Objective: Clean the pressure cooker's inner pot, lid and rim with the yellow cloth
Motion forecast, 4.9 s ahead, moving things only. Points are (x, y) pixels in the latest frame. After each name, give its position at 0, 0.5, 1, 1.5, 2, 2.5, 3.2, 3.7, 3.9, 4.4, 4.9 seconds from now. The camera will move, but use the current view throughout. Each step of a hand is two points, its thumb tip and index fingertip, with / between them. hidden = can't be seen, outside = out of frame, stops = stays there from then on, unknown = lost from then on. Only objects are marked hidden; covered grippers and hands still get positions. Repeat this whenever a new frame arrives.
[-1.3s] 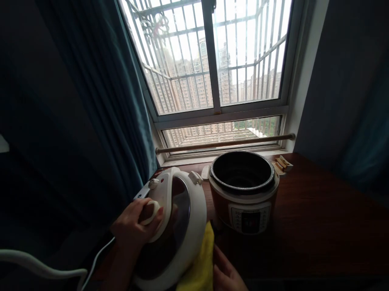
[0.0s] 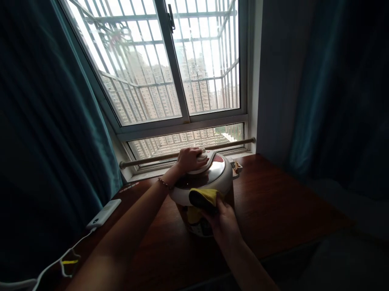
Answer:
yellow cleaning cloth: (203, 202) (240, 222) (244, 229) (245, 232) (261, 222) (252, 207) (227, 158) (225, 153) (244, 136) (263, 192) (259, 201)
right hand: (216, 191)/(212, 193) (247, 225)/(252, 218) (258, 217)/(252, 217) (258, 222)/(253, 221) (272, 211)/(268, 211) (259, 200)/(258, 199) (220, 156)/(220, 159) (228, 145)/(229, 148) (251, 137)/(248, 141) (264, 188)/(265, 190) (262, 201)/(262, 202)

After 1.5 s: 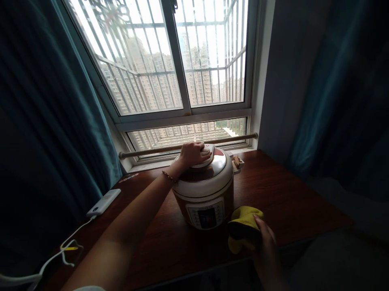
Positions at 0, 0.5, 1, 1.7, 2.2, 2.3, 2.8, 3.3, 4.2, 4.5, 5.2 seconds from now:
yellow cleaning cloth: (244, 228) (261, 218) (252, 203) (228, 152) (227, 147) (248, 130) (264, 189) (259, 197) (251, 196) stops
left hand: (210, 154)/(202, 151) (209, 154)/(202, 152) (210, 156)/(203, 153) (210, 155)/(203, 153) (210, 155)/(203, 153) (210, 155)/(204, 153) (211, 153)/(205, 151) (211, 154)/(205, 151) (191, 156)/(194, 151) (190, 153)/(192, 150) (195, 150)/(191, 151)
right hand: (259, 218)/(253, 217) (273, 209)/(268, 208) (259, 196)/(259, 196) (221, 150)/(221, 153) (230, 139)/(231, 142) (255, 131)/(251, 136) (265, 184)/(266, 187) (262, 197)/(262, 198) (187, 158)/(193, 153) unknown

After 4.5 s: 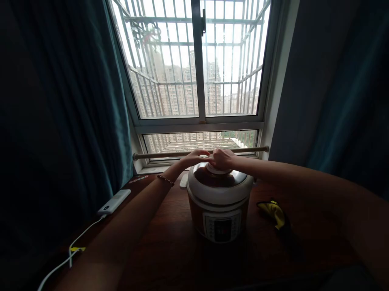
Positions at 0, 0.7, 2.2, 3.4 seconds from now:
left hand: (212, 160)/(212, 157) (216, 158)/(211, 158) (230, 164)/(225, 158) (233, 162)/(221, 160)

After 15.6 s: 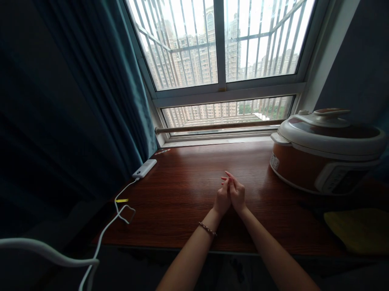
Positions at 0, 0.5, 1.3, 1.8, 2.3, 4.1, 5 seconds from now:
left hand: (232, 187)/(231, 178) (224, 179)/(224, 173) (230, 185)/(232, 176) unknown
right hand: (231, 179)/(227, 172) (230, 179)/(224, 179) (220, 198)/(211, 184) (214, 196)/(212, 184) (214, 192)/(219, 172) (219, 185)/(219, 176) (219, 185)/(219, 176)

